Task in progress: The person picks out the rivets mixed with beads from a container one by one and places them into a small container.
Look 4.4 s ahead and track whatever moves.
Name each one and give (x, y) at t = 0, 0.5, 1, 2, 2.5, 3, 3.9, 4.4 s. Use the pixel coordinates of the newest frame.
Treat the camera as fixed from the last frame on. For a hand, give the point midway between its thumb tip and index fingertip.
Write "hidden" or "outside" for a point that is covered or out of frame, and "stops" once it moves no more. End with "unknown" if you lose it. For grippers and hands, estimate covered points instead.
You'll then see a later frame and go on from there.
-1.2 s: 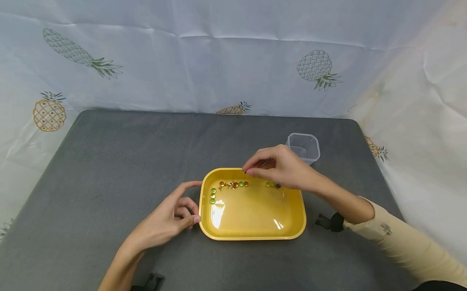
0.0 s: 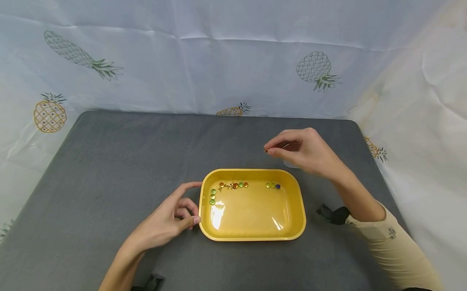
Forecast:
small gold rivet: (266, 151) (275, 144) (283, 141) (294, 137) (296, 141) (295, 143) hidden hidden
right hand: (269, 154) (278, 146) (286, 144) (297, 139) (299, 141) stops

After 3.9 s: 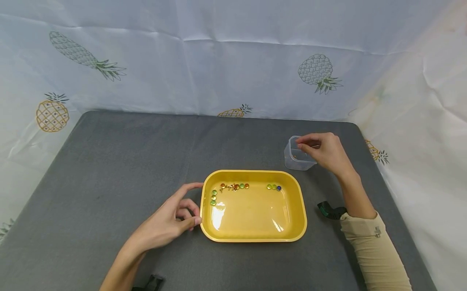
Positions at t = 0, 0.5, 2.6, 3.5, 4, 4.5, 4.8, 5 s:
right hand: (299, 145) (298, 145) (252, 160) (235, 181) (236, 193) (236, 198) stops

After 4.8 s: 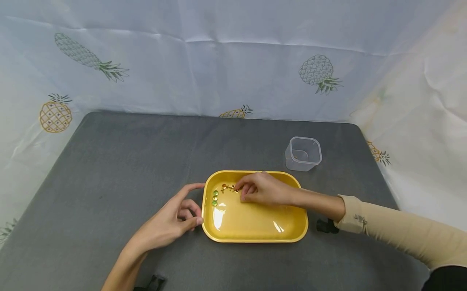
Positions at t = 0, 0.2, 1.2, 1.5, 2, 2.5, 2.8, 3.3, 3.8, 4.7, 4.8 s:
small gold rivet: (234, 188) (235, 190) (239, 198) (240, 198) (241, 196) (242, 188) (244, 183) (250, 175) (267, 164) (282, 150) (284, 149)
right hand: (238, 197) (238, 198) (240, 202) (240, 200) (242, 199) (244, 190) (247, 187) (253, 179) (270, 167) (286, 153) (287, 151)

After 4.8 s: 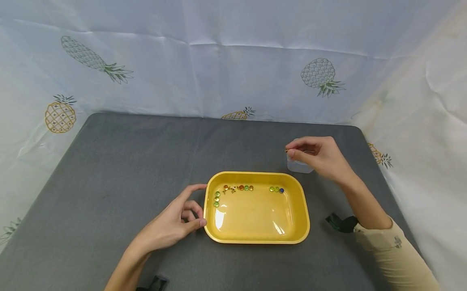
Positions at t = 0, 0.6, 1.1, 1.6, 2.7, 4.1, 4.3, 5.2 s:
small gold rivet: (286, 151) (293, 147) (295, 145) (296, 144) (298, 145) hidden hidden hidden
right hand: (289, 153) (296, 148) (298, 147) (299, 146) (302, 146) (300, 147) (299, 147) (283, 151)

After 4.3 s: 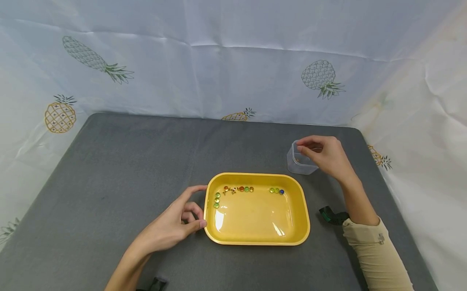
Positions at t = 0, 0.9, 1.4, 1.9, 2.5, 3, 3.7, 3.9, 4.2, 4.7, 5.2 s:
right hand: (299, 148) (283, 152) (272, 157) (264, 161) (266, 161) (249, 166) (230, 175) (226, 179) (224, 186) (225, 192) (226, 197)

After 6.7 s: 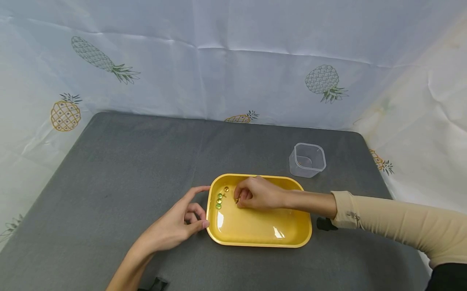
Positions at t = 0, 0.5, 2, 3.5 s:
right hand: (237, 205) (239, 208) (242, 211) (246, 194)

